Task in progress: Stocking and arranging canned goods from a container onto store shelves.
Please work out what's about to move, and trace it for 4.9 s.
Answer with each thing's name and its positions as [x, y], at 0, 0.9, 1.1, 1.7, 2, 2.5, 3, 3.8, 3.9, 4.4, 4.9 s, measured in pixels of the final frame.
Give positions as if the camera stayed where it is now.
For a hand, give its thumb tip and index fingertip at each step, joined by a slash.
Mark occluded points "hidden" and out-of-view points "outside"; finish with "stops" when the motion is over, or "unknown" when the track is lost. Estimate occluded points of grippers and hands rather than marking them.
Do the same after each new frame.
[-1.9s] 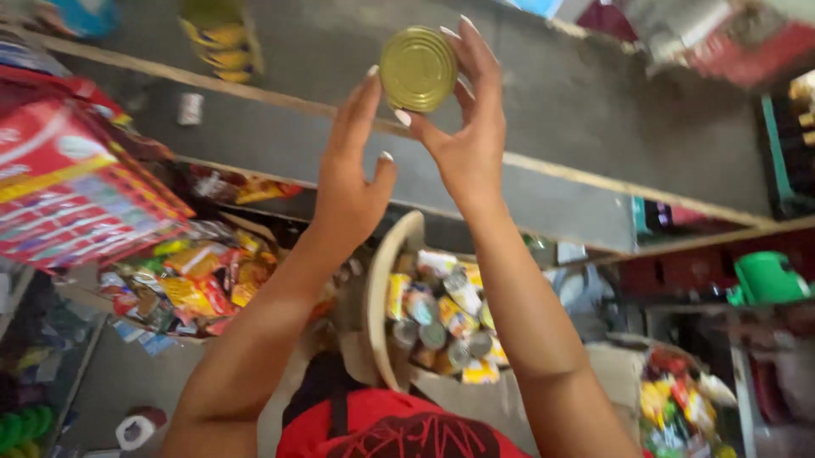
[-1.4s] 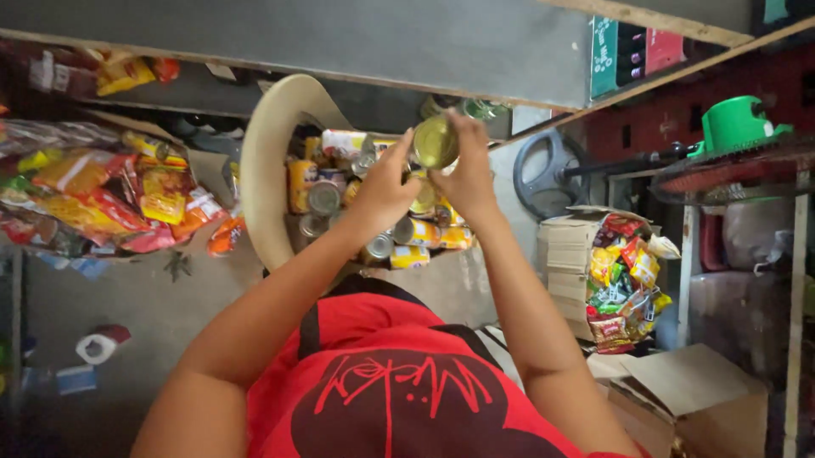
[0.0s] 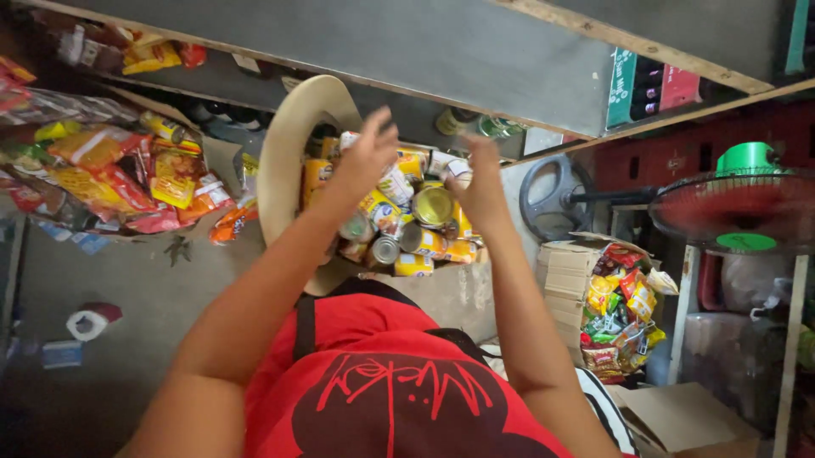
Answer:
short gold-lidded can with yellow and blue label: hidden outside outside outside outside outside [502, 179] [461, 217] [460, 215] hidden hidden
left hand: [392, 148]/[386, 112] outside outside outside outside outside [470, 202]/[479, 165] [440, 226]/[437, 201] [440, 224]/[437, 199] [371, 96]/[360, 35] outside
right hand: [447, 181]/[459, 136] outside outside outside outside outside [482, 197]/[522, 146] [454, 237]/[472, 193] [454, 239]/[472, 193] [423, 147]/[446, 91] outside

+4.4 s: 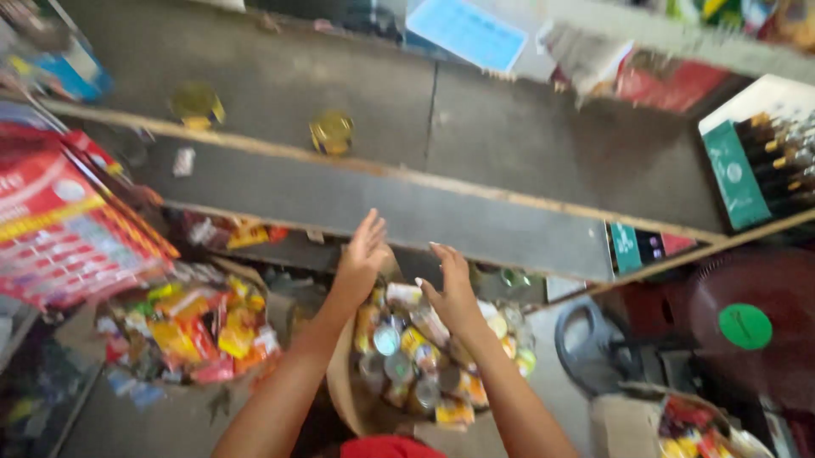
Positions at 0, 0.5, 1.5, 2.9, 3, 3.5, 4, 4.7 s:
short gold-lidded can with yellow and blue label: [332, 132] [332, 132] [459, 253] [443, 346] stops
short gold-lidded can with yellow and blue label: [196, 106] [196, 106] [196, 106] [196, 106] [196, 106] [196, 106] [182, 91] [460, 271]
left hand: [382, 250]/[374, 213] [304, 154]/[277, 101] [426, 285]/[418, 229] [419, 260]/[406, 237] [379, 229]/[363, 200] [164, 126]/[114, 88] [176, 123]/[124, 71] [423, 298]/[426, 259]
right hand: [422, 283]/[433, 242] [334, 157]/[350, 114] [446, 267]/[483, 231] [476, 298]/[488, 268] [454, 276]/[464, 246] [239, 163]/[231, 105] [203, 128]/[210, 77] [449, 294]/[474, 246]

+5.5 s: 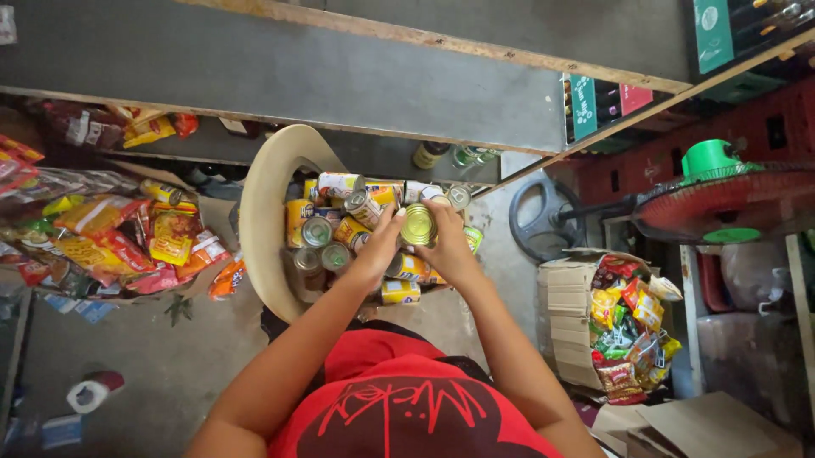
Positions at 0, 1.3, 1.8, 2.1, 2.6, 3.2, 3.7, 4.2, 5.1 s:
short gold-lidded can with yellow and blue label: [363, 227] [363, 227] [363, 227] [363, 227] [363, 227] hidden hidden [322, 252] [342, 289]
short gold-lidded can with yellow and blue label: [416, 225] hidden hidden [320, 209] [276, 199] [131, 62] outside hidden hidden
left hand: [398, 214]/[398, 204] [336, 243]/[333, 206] [322, 228]/[329, 210] [326, 225]/[313, 193] [263, 197]/[273, 181] [156, 86]/[107, 27] outside [196, 140]/[172, 95] [321, 274]/[320, 272]
right hand: [415, 245]/[426, 201] [389, 255]/[383, 212] [385, 256]/[383, 206] [379, 255]/[374, 205] [369, 258]/[364, 212] [341, 284]/[329, 261] [339, 278]/[333, 254] [354, 270]/[354, 248] [334, 272]/[336, 287]

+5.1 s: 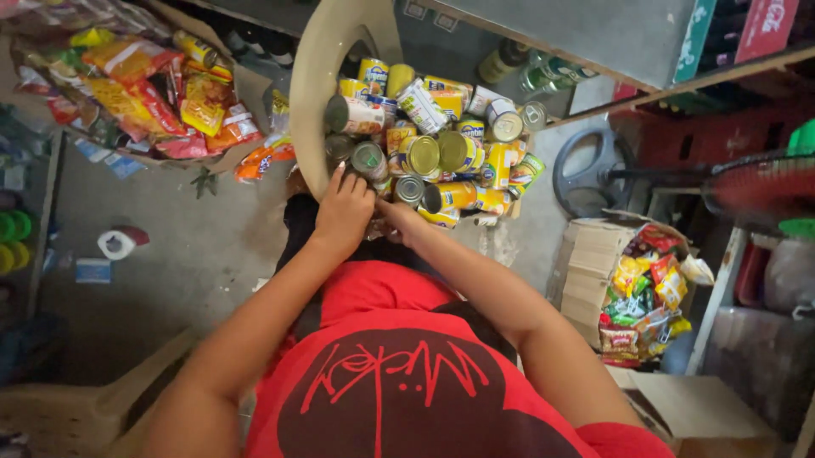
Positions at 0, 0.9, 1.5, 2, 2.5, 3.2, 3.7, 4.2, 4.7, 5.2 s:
short gold-lidded can with yellow and blue label: [381, 221] [294, 26] outside outside outside outside outside stops
left hand: [364, 203]/[363, 200] [267, 71]/outside outside outside outside outside outside [381, 81]/[389, 33] [415, 185]/[432, 144] [415, 134]/[419, 112]
right hand: [373, 199]/[372, 215] [336, 63]/[324, 74] outside outside outside outside outside [512, 77]/[538, 33] [451, 189]/[458, 145] [421, 173]/[422, 118]

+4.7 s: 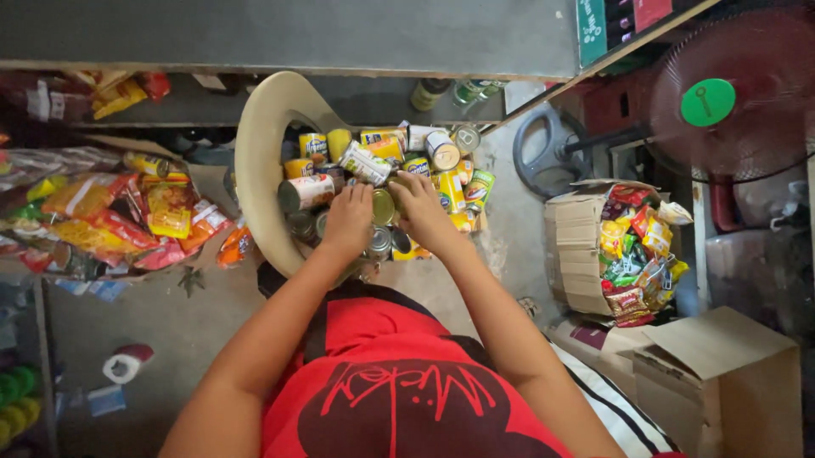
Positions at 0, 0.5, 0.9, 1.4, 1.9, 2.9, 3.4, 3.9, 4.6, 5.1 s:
short gold-lidded can with yellow and blue label: [352, 201] [352, 201] [352, 201] [352, 201] [352, 201] [352, 201] [352, 201] [352, 201] [392, 195] [264, 125]
short gold-lidded can with yellow and blue label: [381, 206] [365, 201] [401, 172] [380, 175] outside outside outside stops
left hand: [369, 228]/[370, 189] [352, 187]/[349, 167] [326, 181]/[324, 153] [297, 180]/[297, 134] outside outside outside [363, 202]/[364, 157] [395, 213]/[388, 173] [321, 154]/[277, 67]
right hand: [400, 223]/[392, 185] [369, 218]/[353, 172] [390, 196]/[402, 159] [372, 193]/[387, 153] outside outside outside [416, 182]/[423, 151] [404, 208]/[399, 174] [313, 169]/[316, 102]

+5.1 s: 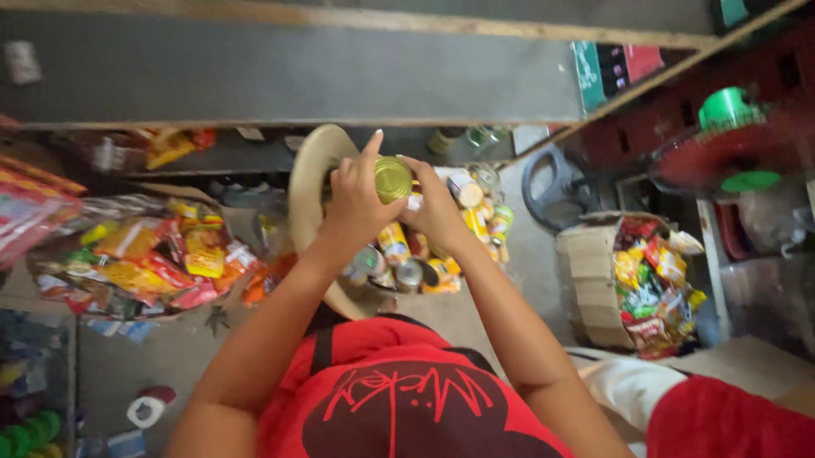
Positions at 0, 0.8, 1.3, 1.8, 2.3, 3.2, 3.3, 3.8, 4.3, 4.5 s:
short gold-lidded can with yellow and blue label: [391, 181] outside outside outside outside stops
short gold-lidded can: hidden hidden hidden hidden hidden [444, 246] [444, 248] [404, 163] [114, 17] outside
left hand: [404, 202]/[376, 134] outside outside outside [251, 127]/[223, 73] [434, 246]/[435, 231] [434, 246]/[435, 231] [399, 194]/[392, 137] [94, 48]/outside outside
right hand: [392, 215]/[398, 159] outside outside outside [334, 80]/[350, 41] [454, 253]/[463, 240] [456, 252]/[464, 238] [431, 174]/[425, 159] [128, 62]/outside outside

